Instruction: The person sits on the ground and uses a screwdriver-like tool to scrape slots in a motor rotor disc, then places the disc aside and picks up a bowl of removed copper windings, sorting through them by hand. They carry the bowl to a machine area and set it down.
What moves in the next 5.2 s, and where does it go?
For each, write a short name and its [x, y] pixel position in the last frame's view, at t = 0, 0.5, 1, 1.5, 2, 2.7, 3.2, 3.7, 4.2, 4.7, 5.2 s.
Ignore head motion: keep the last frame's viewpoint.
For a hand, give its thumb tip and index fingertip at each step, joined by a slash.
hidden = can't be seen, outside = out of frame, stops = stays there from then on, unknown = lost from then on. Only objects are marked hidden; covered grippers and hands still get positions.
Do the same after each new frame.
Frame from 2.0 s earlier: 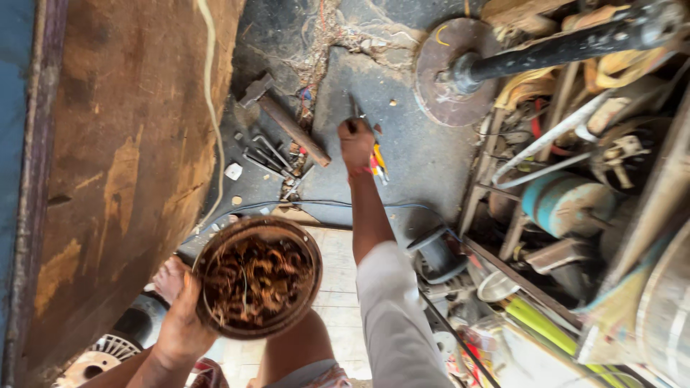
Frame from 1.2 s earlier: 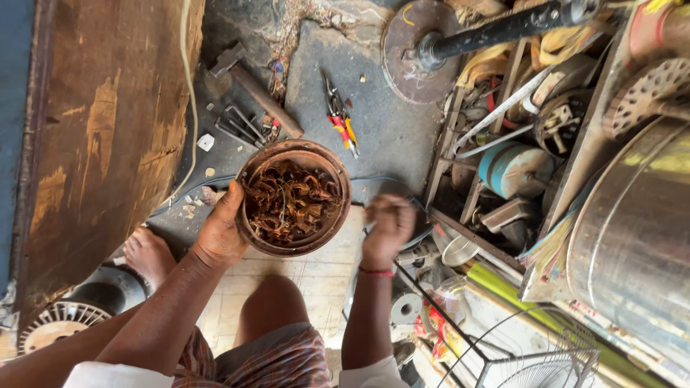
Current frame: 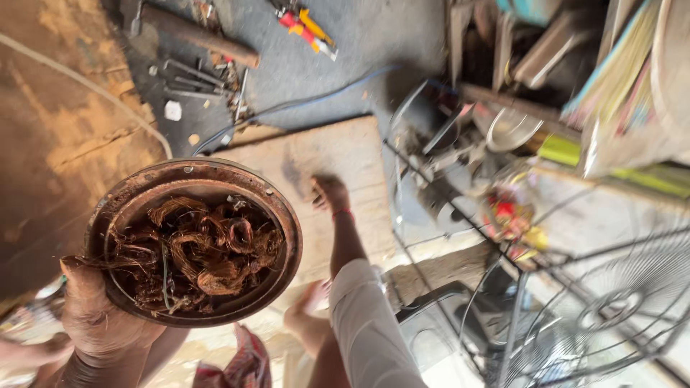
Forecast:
round metal motor cover (bowl): [194, 242] outside outside outside outside hidden hidden hidden hidden hidden hidden
bunch of scrap copper windings: [196, 252] outside outside outside outside hidden hidden hidden hidden hidden hidden
left hand: [65, 262]/[147, 208] outside outside outside unknown
right hand: [304, 167]/[303, 177] [315, 296]/[310, 284] outside outside outside unknown

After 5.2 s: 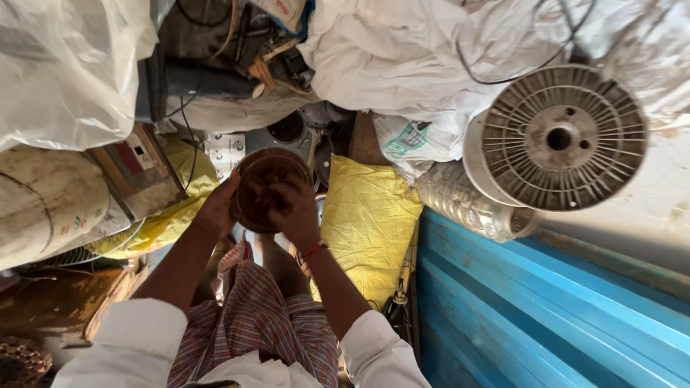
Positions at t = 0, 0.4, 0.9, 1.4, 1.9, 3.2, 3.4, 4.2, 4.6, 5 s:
round metal motor cover (bowl): [272, 191] [282, 182] [266, 183] [233, 195] [236, 196] [285, 226] [282, 233] [273, 223] [274, 222] [266, 219]
bunch of scrap copper windings: [276, 194] [312, 188] [325, 175] [309, 135] [286, 121] hidden hidden hidden hidden hidden
left hand: [241, 158]/[265, 159] [255, 153]/[277, 151] [236, 157]/[257, 155] [195, 177]/[215, 170] [200, 179]/[220, 171] [246, 210]/[267, 199] [240, 219]/[268, 201] [224, 208]/[255, 191] [229, 209]/[256, 193] [219, 207]/[246, 196]
right hand: [268, 208]/[272, 180] [300, 192]/[302, 173] [328, 175]/[326, 155] [310, 114]/[313, 106] [304, 114]/[306, 105] [267, 224]/[270, 207] [296, 215]/[299, 205] [292, 235]/[281, 220] [294, 230]/[284, 218] [345, 205]/[355, 195]

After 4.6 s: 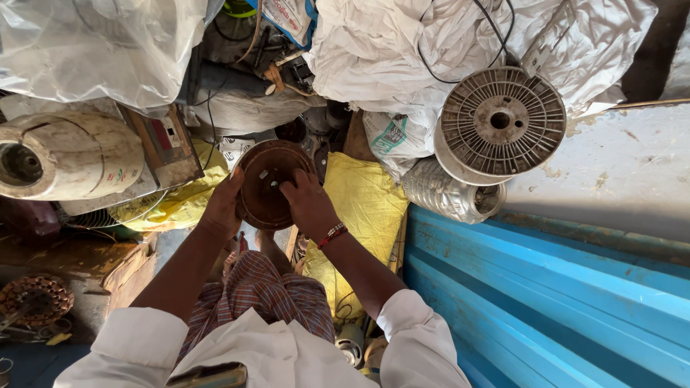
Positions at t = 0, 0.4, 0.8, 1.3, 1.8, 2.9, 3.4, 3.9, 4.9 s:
round metal motor cover (bowl): [275, 184] [269, 183] [246, 191] [245, 195] [260, 212] [340, 126] [321, 147] [196, 203] [157, 387]
left hand: [239, 165]/[262, 161] [231, 165]/[253, 164] [211, 173]/[228, 166] [210, 179]/[227, 171] [213, 205]/[236, 192] [188, 297]/[197, 292] [215, 343]/[221, 334] [231, 280]/[234, 271] [244, 381]/[250, 370]
right hand: [292, 198]/[284, 187] [336, 179]/[345, 171] [318, 146]/[325, 138] [304, 160]/[302, 154] [281, 253]/[277, 236] [372, 130]/[365, 110] [328, 142]/[330, 128] [214, 195]/[203, 185] [163, 377]/[148, 373]

